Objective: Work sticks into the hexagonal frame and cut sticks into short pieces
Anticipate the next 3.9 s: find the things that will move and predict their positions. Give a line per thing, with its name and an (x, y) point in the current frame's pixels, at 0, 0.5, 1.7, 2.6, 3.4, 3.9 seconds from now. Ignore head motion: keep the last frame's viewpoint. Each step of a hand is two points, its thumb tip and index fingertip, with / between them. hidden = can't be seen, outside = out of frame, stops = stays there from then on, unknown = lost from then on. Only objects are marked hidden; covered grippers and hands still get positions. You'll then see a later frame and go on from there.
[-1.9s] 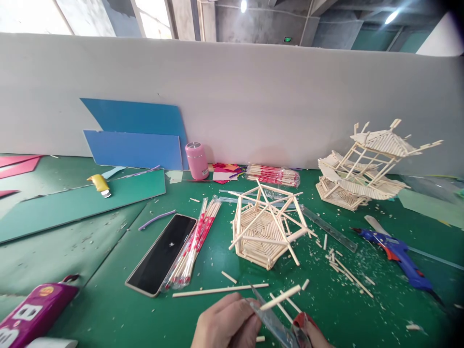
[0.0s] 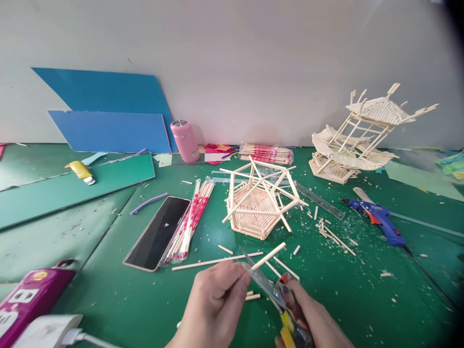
scissors with red and yellow handles: (286, 311) (289, 308) (293, 323) (294, 314) (299, 316) hidden
long wooden stick: (246, 273) (246, 272) (249, 282) (249, 276) (252, 281) (237, 283)
left hand: (249, 276)/(257, 293) (252, 273)/(257, 295) (258, 281)/(261, 311) (257, 277)/(260, 303) (260, 281)/(267, 298) (238, 286)/(245, 303)
right hand: (279, 306)/(276, 303) (280, 314)/(278, 293) (287, 304)/(283, 320) (283, 327)/(280, 299) (293, 336)/(287, 302) unknown

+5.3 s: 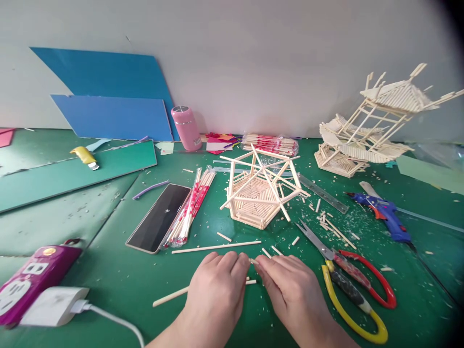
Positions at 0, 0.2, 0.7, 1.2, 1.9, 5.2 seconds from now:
long wooden stick: (238, 263) (233, 264) (244, 255) (248, 254) (242, 281) (234, 273)
short wooden stick piece: hidden hidden (257, 263) (261, 246) (258, 245) (248, 270)
left hand: (241, 270)/(248, 276) (250, 254)/(254, 272) (255, 244)/(261, 248) (260, 244)/(264, 267) (264, 244)/(268, 268) (248, 271)/(251, 293)
right hand: (263, 266)/(256, 272) (261, 260)/(258, 286) (262, 249)/(252, 261) (258, 247)/(254, 252) (261, 243)/(255, 252) unknown

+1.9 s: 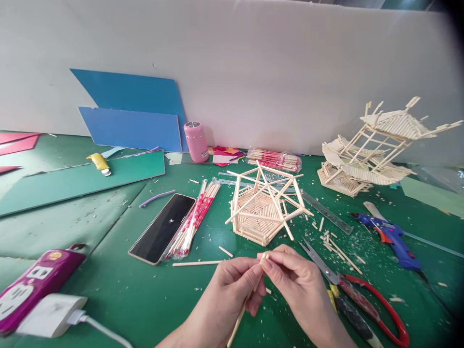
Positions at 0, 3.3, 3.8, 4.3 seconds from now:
scissors with red and yellow handles: (344, 294) hidden (335, 300) (342, 305)
long wooden stick: (245, 301) (237, 292) (249, 294) (258, 287)
short wooden stick piece: (262, 263) (251, 289) (261, 294) (268, 283)
left hand: (268, 263)/(271, 288) (251, 290)/(253, 316) (260, 293)/(265, 311) (269, 284)/(275, 299)

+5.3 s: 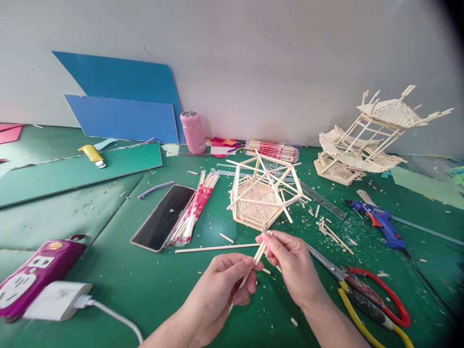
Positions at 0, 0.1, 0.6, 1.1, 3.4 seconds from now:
scissors with red and yellow handles: (354, 289) (354, 289) (354, 289) (354, 289) (289, 286)
long wooden stick: (246, 277) (246, 277) (247, 271) (243, 261) (240, 254)
short wooden stick piece: (260, 253) (260, 253) (260, 251) (276, 238) hidden
left hand: (257, 259)/(267, 272) (258, 260)/(267, 272) (258, 258)/(267, 275) (252, 255)/(257, 266) (248, 255)/(254, 260)
right hand: (265, 234)/(259, 250) (265, 233)/(260, 251) (265, 231)/(263, 252) (279, 228)/(272, 241) (290, 299)/(284, 270)

